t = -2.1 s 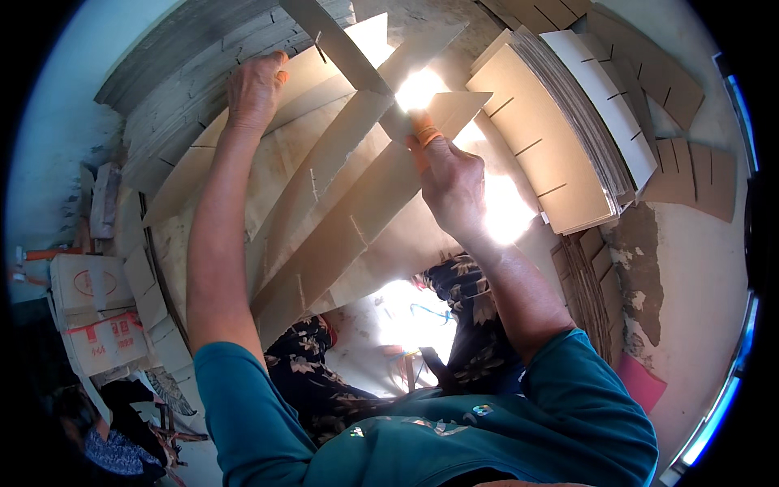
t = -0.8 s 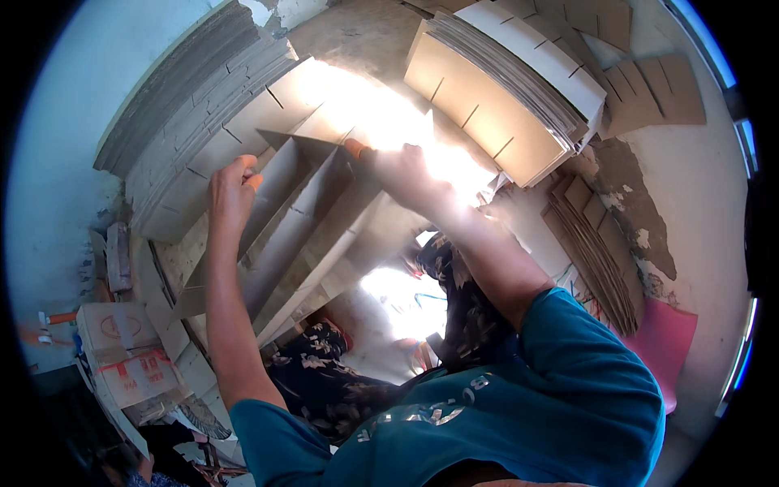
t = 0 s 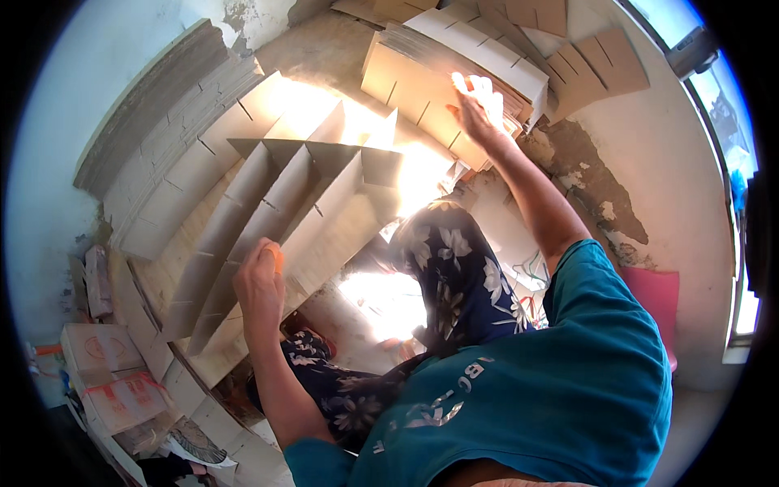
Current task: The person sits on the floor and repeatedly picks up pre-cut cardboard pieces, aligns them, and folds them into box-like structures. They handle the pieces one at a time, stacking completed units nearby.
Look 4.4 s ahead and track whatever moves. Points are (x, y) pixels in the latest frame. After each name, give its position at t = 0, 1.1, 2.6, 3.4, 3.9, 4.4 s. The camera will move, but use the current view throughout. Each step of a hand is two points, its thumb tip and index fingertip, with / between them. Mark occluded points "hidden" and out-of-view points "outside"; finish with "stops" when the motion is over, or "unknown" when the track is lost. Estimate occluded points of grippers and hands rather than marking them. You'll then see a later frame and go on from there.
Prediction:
cardboard divider grid: (274, 225) (263, 227) (243, 254) (244, 254) (252, 234) (273, 224)
short slotted cardboard strip: (426, 103) (307, 92) (268, 167) (272, 190) (268, 202) (288, 208)
left hand: (277, 261)/(275, 252) (293, 252)/(283, 238) (297, 246)/(291, 237) (298, 245)/(292, 237) (290, 246)/(286, 240) (290, 249)/(284, 240)
right hand: (450, 108)/(456, 78) (383, 99)/(357, 62) (310, 151)/(272, 120) (296, 176)/(257, 166) (316, 195)/(291, 189) (334, 211)/(316, 195)

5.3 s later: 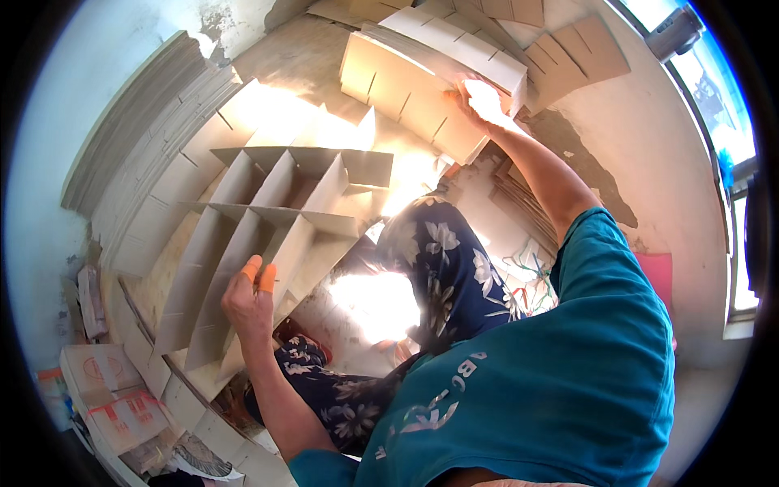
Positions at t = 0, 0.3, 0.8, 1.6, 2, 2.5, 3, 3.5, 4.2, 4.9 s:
cardboard divider grid: (262, 237) (261, 230) (217, 287) (237, 255) (232, 248) (244, 255) (233, 286) (246, 248) (249, 250) (234, 260)
short slotted cardboard strip: (411, 97) (397, 80) (214, 233) (238, 261) (240, 259) (235, 248) (242, 249) stops
short slotted cardboard strip: hidden hidden (365, 134) (365, 134) (365, 134) (411, 96) (419, 83) (379, 35) (164, 409) (171, 397)
left hand: (269, 270)/(255, 260) (264, 297)/(247, 280) (264, 306)/(257, 304) (262, 299)/(256, 296) (267, 295)/(252, 282) (288, 284)/(253, 246) (251, 326)/(219, 317) (248, 345)/(222, 330) (240, 346)/(233, 340) (238, 344)/(233, 338)
right hand: (451, 94)/(459, 86) (413, 54)/(422, 42) (252, 210)/(222, 189) (253, 255)/(245, 252) (264, 260)/(253, 251) (458, 104)/(458, 77) (455, 91)/(466, 91) (421, 32)/(426, 9) (204, 302)/(175, 286) (213, 315)/(207, 308)

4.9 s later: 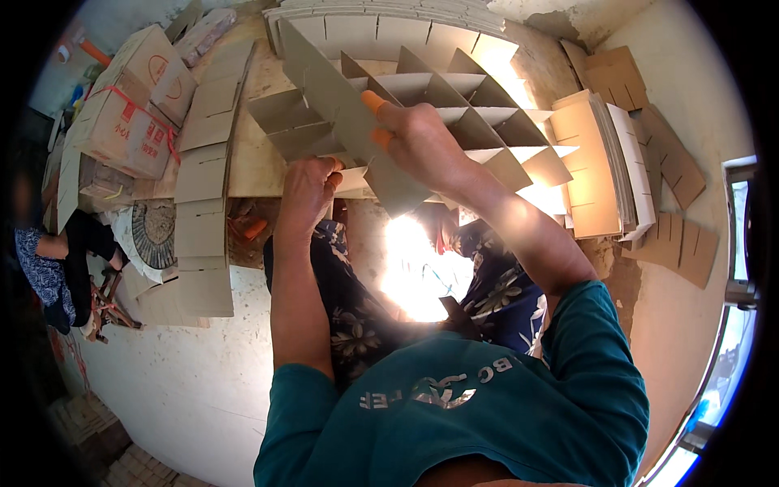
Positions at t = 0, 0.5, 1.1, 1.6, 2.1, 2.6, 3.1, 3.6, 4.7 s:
cardboard divider grid: (414, 122) (410, 123) (409, 129) (428, 162) (241, 108) (242, 110) (298, 95) stops
short slotted cardboard strip: (377, 88) (377, 88) (361, 75) hidden hidden hidden hidden hidden hidden
short slotted cardboard strip: (351, 119) (345, 131) (345, 135) hidden hidden hidden hidden hidden hidden
left hand: (336, 176)/(338, 168) (335, 173)/(337, 163) (340, 175)/(342, 135) (355, 164)/(371, 132) (271, 200)/(267, 169) (226, 173)/(217, 148) (570, 267)/(580, 255) (568, 274)/(572, 267) (586, 237)/(591, 204)
right hand: (380, 131)/(380, 122) (370, 137)/(368, 131) (368, 90)/(378, 76) (412, 183)/(408, 161) (637, 363)/(645, 338) (628, 249)/(633, 238) (672, 165)/(676, 149) (686, 168)/(693, 158) (630, 222)/(639, 217)

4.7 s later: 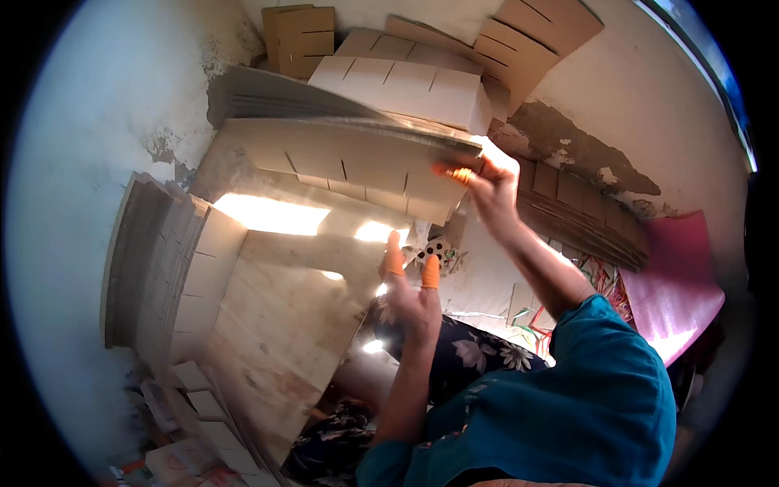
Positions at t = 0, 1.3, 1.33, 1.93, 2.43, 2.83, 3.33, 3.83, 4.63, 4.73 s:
cardboard divider grid: (213, 420) (213, 420) (213, 420) (213, 420) (213, 420) (213, 420) (213, 420) (213, 420) (244, 458) (240, 453)
bundle of short slotted cardboard strips: (347, 146) (378, 181) (379, 180) (377, 168) (377, 168) (377, 168) hidden hidden hidden hidden
bundle of short slotted cardboard strips: (396, 91) (380, 85) (380, 77) (333, 210) (350, 206) (344, 211) (350, 204) (351, 200) (365, 174) (365, 170)
left hand: (433, 258)/(393, 234) (412, 217)/(382, 200) (410, 218)/(384, 200) (361, 235)/(355, 209) (371, 229)/(352, 214) (354, 237)/(332, 234) (369, 253)/(350, 232) (365, 252)/(340, 234) (291, 468)/(255, 465) (289, 468)/(256, 463)
right hand: (447, 168)/(447, 146) (431, 78)/(433, 57) (429, 68)/(434, 50) (405, 208)/(384, 215) (445, 265)/(439, 275) (415, 224)/(411, 200) (350, 192)/(364, 140) (363, 189)/(355, 148) (396, 181)/(385, 151) (400, 175)/(391, 146)

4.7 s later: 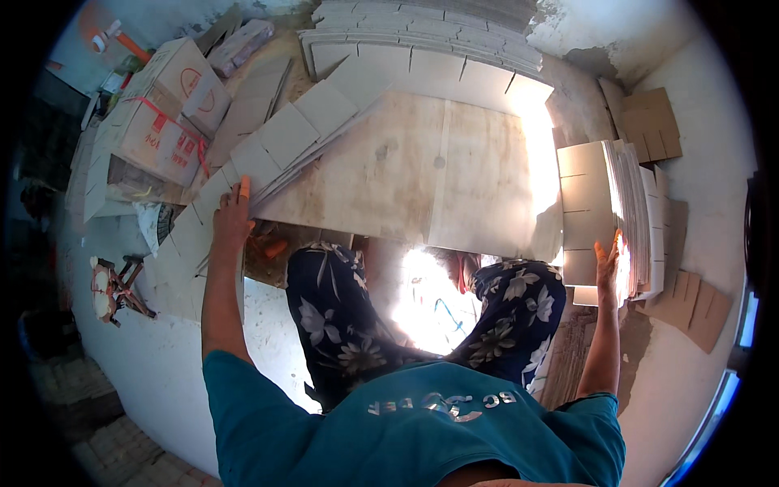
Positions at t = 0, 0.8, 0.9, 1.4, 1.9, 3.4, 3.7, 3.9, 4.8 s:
cardboard divider grid: (262, 158) (202, 139) (231, 136) (232, 153) (207, 151) hidden hidden hidden hidden
flattened cardboard dividers: (247, 110) (247, 110) (240, 126) (217, 187) (193, 159) hidden hidden hidden hidden
short slotted cardboard strip: hidden hidden hidden hidden hidden (572, 209) (572, 209) (572, 209) (571, 104)
left hand: (249, 223)/(240, 181) (202, 183)/(194, 174) (237, 185)/(227, 171) (239, 222)/(229, 185) (180, 246)/(166, 227) (444, 284)/(452, 273) (433, 261)/(429, 256) (433, 261)/(426, 256) (473, 80)/(480, 60)
right hand: (601, 244)/(618, 232) (567, 225)/(581, 208) (537, 223)/(549, 204) (494, 243)/(494, 227) (359, 246)/(368, 215) (557, 384)/(550, 381) (579, 305)/(582, 310) (593, 257)/(611, 247) (587, 141)/(601, 130)

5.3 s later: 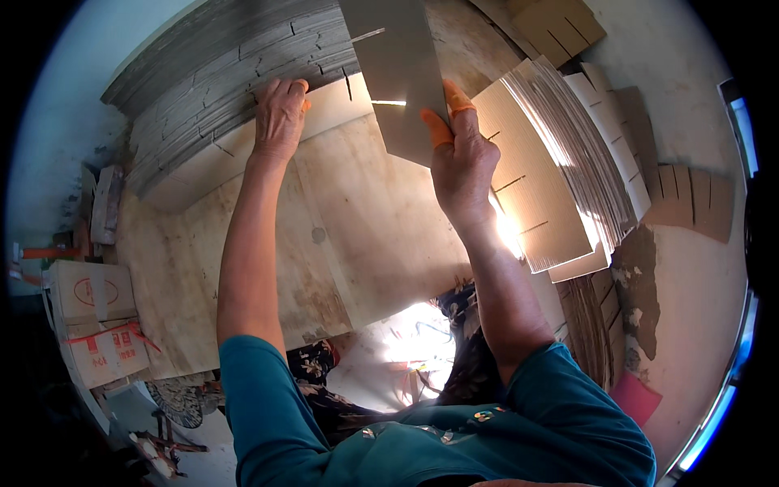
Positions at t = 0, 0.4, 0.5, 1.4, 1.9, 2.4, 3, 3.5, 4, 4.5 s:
short slotted cardboard strip: (396, 61) (398, 63) (397, 63) (387, 69) (366, 62) (362, 69) (341, 79) (336, 72) (319, 66) (318, 74)
long slotted cardboard strip: (262, 140) (260, 133) (259, 135) (261, 133) (324, 169) (336, 174) (315, 188) (333, 180) (328, 183) (319, 187)
left hand: (304, 101)/(304, 89) (304, 92)/(305, 86) (304, 97)/(307, 89) (326, 127)/(322, 130) (368, 158)/(369, 125) unknown
right hand: (430, 119)/(445, 90) (430, 114)/(446, 87) (432, 115)/(449, 85) (422, 118)/(429, 87) (414, 143)/(407, 113) (410, 138)/(403, 112) (398, 144)/(390, 128) (398, 155)/(389, 128) (385, 154)/(376, 121) (379, 159)/(375, 130)

